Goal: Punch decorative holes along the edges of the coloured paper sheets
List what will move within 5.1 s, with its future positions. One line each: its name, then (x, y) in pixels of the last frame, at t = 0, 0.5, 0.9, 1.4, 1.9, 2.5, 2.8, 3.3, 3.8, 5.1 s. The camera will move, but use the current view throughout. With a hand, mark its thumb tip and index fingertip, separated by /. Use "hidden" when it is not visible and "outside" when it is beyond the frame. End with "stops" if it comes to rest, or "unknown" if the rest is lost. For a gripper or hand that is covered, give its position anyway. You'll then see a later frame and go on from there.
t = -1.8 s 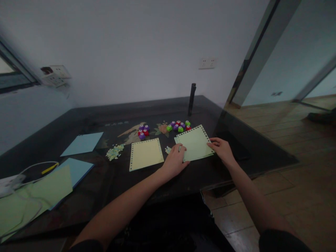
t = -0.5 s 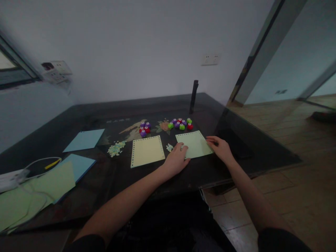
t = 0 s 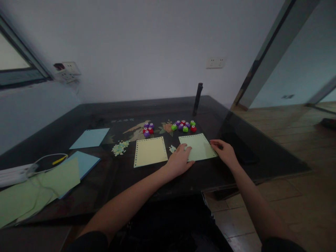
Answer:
yellow punched paper sheet: (150, 151) (150, 151) (150, 151) (151, 151) (151, 151) (148, 147) (147, 142) (149, 140) (142, 133) (130, 125)
left hand: (194, 162)/(193, 149) (150, 140)/(154, 140) (142, 142)/(144, 138) (147, 146)/(146, 138) (147, 146)/(146, 139) (140, 137)/(138, 136) (140, 136)/(141, 133) (144, 142)/(147, 138) (138, 137)/(139, 135) (134, 134)/(133, 131)
right hand: (213, 146)/(210, 142) (197, 135)/(195, 133) (164, 128)/(162, 128) (159, 143)/(158, 137) (160, 143)/(158, 137) (157, 138)/(157, 137) (157, 136)/(157, 137) (160, 130)/(159, 135) (161, 128)/(161, 134) (152, 132)/(152, 128)

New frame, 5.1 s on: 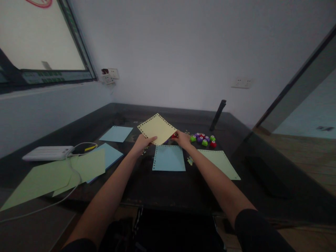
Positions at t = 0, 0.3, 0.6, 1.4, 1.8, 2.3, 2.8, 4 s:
yellow punched paper sheet: (157, 129) (164, 131) (172, 136) (175, 139) (175, 141) (176, 141) (176, 143) (176, 145)
red craft punch: (175, 136) (189, 145) (195, 152) (197, 151) (197, 152) stops
left hand: (158, 138)/(156, 135) (164, 142)/(163, 139) (170, 149)/(168, 146) (172, 152)/(170, 148) (172, 153)/(170, 148) (172, 153)/(172, 146) (172, 154)/(173, 147) (172, 156)/(173, 146)
right hand: (172, 139)/(172, 135) (185, 148)/(187, 142) (195, 152)/(193, 148) (196, 150)/(196, 148) (195, 152)/(195, 149) (196, 151)/(197, 149) (195, 152)/(195, 150) (194, 152)/(194, 151)

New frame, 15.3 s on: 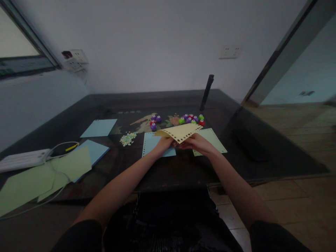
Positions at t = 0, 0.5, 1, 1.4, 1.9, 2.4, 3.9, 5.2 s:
yellow punched paper sheet: (180, 132) (166, 119) (160, 119) (161, 120) (162, 121) (161, 119) (164, 119) (171, 129)
red craft punch: (182, 138) (182, 137) (185, 135) (186, 132) (193, 120) (190, 121) stops
left hand: (178, 136)/(176, 142) (176, 134)/(177, 143) (174, 132)/(177, 139) (174, 132)/(176, 142) (172, 133)/(175, 142) (171, 132)/(174, 139) (176, 133)/(174, 143) (177, 136)/(176, 139)
right hand: (181, 139)/(181, 138) (182, 134)/(182, 135) (185, 132)/(184, 132) (186, 130)/(184, 130) (190, 119)/(191, 118) (186, 123)/(187, 125) (180, 133)/(181, 135) (178, 136)/(179, 137)

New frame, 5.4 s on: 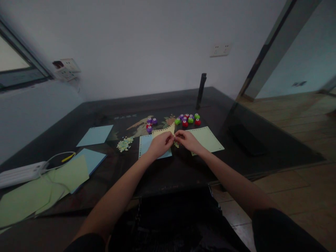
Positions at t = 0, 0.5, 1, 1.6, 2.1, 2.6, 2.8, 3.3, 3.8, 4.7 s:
yellow punched paper sheet: (166, 130) (166, 128) (167, 127) (168, 127) (180, 118) (176, 121) (175, 120) (170, 122) (169, 120) (175, 125)
left hand: (173, 138)/(172, 142) (172, 138)/(172, 141) (172, 137)/(171, 139) (171, 135)/(171, 138) (175, 142)/(176, 143) (176, 143)/(178, 142) (175, 141)/(177, 140) (160, 126)/(162, 127) (161, 127)/(161, 126) (163, 128)/(163, 132)
right hand: (174, 138)/(175, 139) (173, 137)/(175, 138) (173, 135)/(175, 137) (173, 134)/(175, 136) (190, 120)/(191, 122) (188, 123)/(188, 123) (188, 122)/(188, 123) (186, 124)/(188, 125) (183, 128)/(187, 130) (188, 125)/(188, 124)

